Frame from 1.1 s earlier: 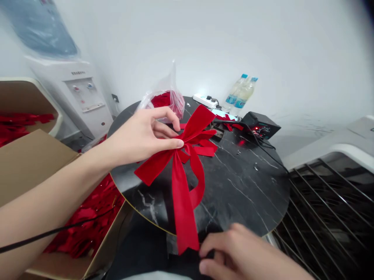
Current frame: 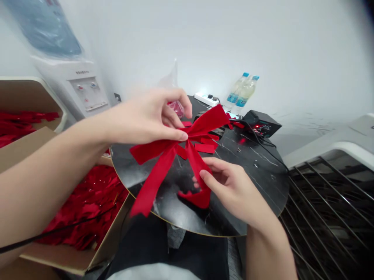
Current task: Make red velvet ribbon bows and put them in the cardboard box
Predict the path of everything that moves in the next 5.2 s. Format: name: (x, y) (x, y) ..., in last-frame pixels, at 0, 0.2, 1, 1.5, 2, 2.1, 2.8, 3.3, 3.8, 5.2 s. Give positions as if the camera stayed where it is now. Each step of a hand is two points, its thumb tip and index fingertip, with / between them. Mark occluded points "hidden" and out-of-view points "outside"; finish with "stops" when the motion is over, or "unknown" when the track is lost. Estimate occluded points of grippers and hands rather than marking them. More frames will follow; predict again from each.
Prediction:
red velvet ribbon bow: (183, 139) (183, 124) (191, 138) (185, 159) (184, 160) (184, 159) (188, 151) (187, 162) (182, 161) (185, 164)
left hand: (191, 137)/(189, 119) (193, 118)/(189, 103) (199, 135)/(192, 125) (190, 157)/(181, 150) (189, 157)/(181, 155) (189, 157)/(181, 155) (192, 148)/(183, 137) (193, 160)/(187, 144) (189, 157)/(182, 143) (192, 164)/(180, 149)
right hand: (199, 172)/(192, 168) (211, 180)/(208, 190) (208, 169)/(202, 168) (185, 164)/(183, 170) (185, 168)/(184, 174) (185, 168)/(184, 175) (186, 158)/(183, 163) (208, 180)/(215, 172) (214, 173)/(216, 165) (199, 170)/(197, 173)

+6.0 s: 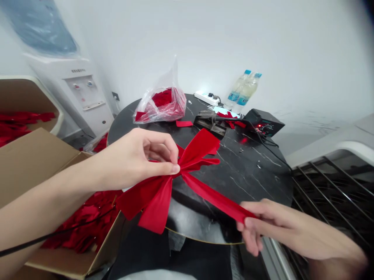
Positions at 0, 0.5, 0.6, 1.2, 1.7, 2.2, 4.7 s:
red velvet ribbon bow: (178, 170) (190, 172) (187, 171) (186, 172) (183, 171) (187, 164) (191, 165)
black soldering iron: (234, 119) (234, 119) (234, 119) (234, 119) (234, 119) (234, 119) (224, 166)
left hand: (176, 171)/(173, 167) (195, 176)/(186, 170) (192, 175)/(184, 169) (186, 175)/(182, 170) (189, 173)/(183, 169) (189, 163)/(187, 165) (190, 163)/(196, 165)
right hand: (248, 217)/(246, 233) (204, 181)/(198, 174) (199, 179)/(192, 173) (207, 185)/(197, 176) (221, 183)/(209, 181) (238, 138)/(236, 142) (225, 181)/(222, 167)

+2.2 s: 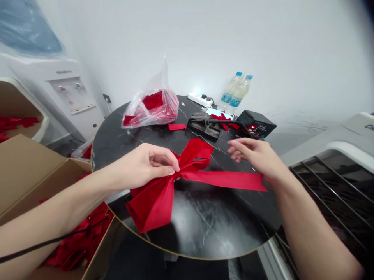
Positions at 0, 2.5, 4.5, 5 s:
black soldering iron: (227, 121) (223, 185) hidden hidden
left hand: (178, 171)/(177, 173) (181, 169)/(189, 171) stops
right hand: (230, 142)/(229, 145) (218, 190)/(213, 176) unknown

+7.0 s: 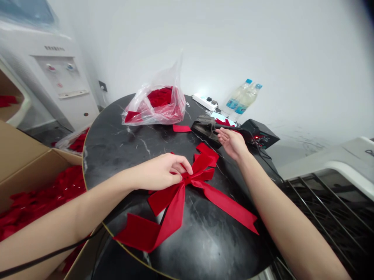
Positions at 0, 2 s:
left hand: (185, 176)/(193, 177) (171, 115)/(176, 119)

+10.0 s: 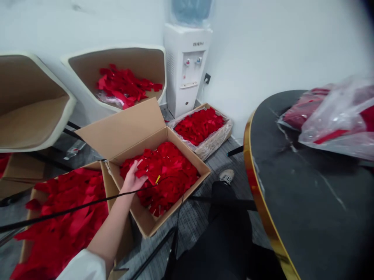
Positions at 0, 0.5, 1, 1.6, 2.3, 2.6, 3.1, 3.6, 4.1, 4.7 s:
red velvet bow with silver tie: (147, 169) outside hidden hidden hidden hidden hidden hidden hidden hidden

